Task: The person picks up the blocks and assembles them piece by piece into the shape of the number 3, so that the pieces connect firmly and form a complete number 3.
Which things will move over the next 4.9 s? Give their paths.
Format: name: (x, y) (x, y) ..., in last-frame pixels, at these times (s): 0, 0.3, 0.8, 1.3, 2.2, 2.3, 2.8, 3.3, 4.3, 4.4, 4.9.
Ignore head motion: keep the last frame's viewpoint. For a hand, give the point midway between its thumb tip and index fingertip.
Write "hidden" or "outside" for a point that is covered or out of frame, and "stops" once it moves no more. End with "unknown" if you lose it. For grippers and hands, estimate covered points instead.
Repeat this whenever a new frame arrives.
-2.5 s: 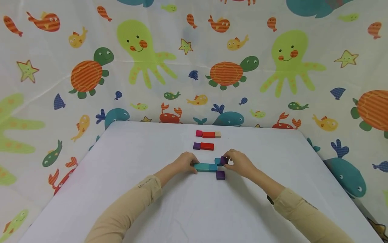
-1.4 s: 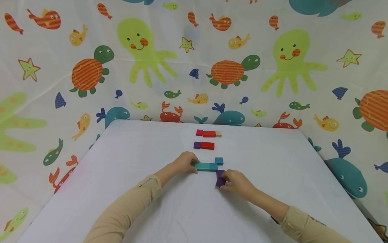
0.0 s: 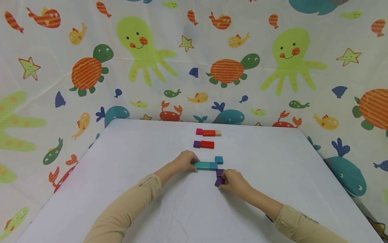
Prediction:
left hand: (196, 167) (196, 167) (196, 167) (196, 167) (196, 167) (196, 167) (196, 167) (196, 167) (195, 152) (194, 150) (194, 145)
right hand: (218, 186) (218, 186) (219, 186) (219, 186) (220, 181) (220, 179) (220, 169) (217, 159) (211, 150) stops

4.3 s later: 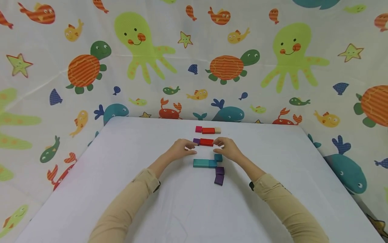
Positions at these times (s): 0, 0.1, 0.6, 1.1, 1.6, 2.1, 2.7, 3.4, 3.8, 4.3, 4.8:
left hand: (194, 149) (193, 148) (193, 143) (195, 142) (195, 140) (195, 141) (193, 142) (194, 142) (193, 142) stops

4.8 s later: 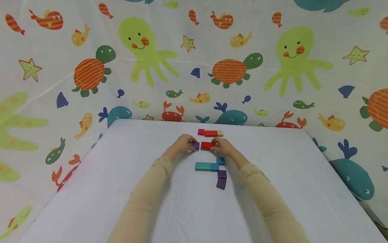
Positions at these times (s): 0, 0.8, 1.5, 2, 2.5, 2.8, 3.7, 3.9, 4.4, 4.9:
purple square block: (196, 146) (199, 144) (196, 151) (195, 161) (194, 165) (192, 167) (190, 173) (190, 176) (188, 181) (188, 185)
red rectangular block: (208, 146) (211, 145) (215, 152) (214, 159) (213, 164) (213, 166) (211, 175) (210, 176) (208, 183) (207, 187)
left hand: (193, 147) (197, 146) (194, 153) (192, 162) (192, 167) (190, 170) (187, 176) (187, 179) (185, 184) (184, 188)
right hand: (208, 147) (212, 147) (216, 154) (214, 162) (213, 167) (213, 168) (212, 177) (210, 179) (209, 187) (208, 190)

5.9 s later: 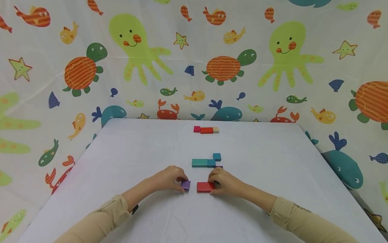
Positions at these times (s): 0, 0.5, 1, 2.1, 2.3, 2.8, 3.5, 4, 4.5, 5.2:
purple square block: (186, 185) (186, 186) (188, 185) (191, 183) stops
left hand: (182, 188) (183, 189) (185, 188) (188, 185) (190, 185) (191, 184) (191, 184) (191, 184) (192, 182) (191, 167)
right hand: (206, 190) (206, 189) (206, 188) (206, 188) (206, 188) (206, 189) (206, 188) (206, 188) (203, 185) (206, 172)

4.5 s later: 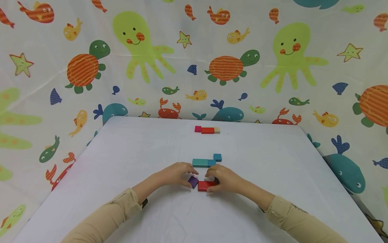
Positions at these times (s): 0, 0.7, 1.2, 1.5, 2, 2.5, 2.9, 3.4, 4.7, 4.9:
left hand: (192, 182) (192, 167) (195, 162) stops
right hand: (203, 185) (206, 173) (207, 166) (208, 162) (210, 155) (212, 144) (216, 134) (215, 129) (214, 133) (215, 135)

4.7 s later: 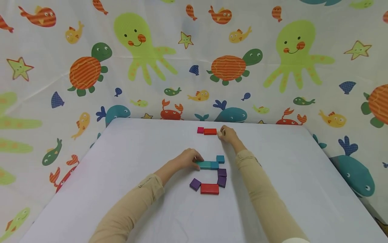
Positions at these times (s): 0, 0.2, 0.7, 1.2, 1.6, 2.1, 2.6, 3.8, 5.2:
small natural wood block: (220, 134) (220, 135) (221, 138) (221, 140) (218, 147) (217, 150) stops
right hand: (216, 134) (218, 136) (218, 137) (218, 141) (216, 147) (215, 150) (215, 150) (215, 151) (213, 148)

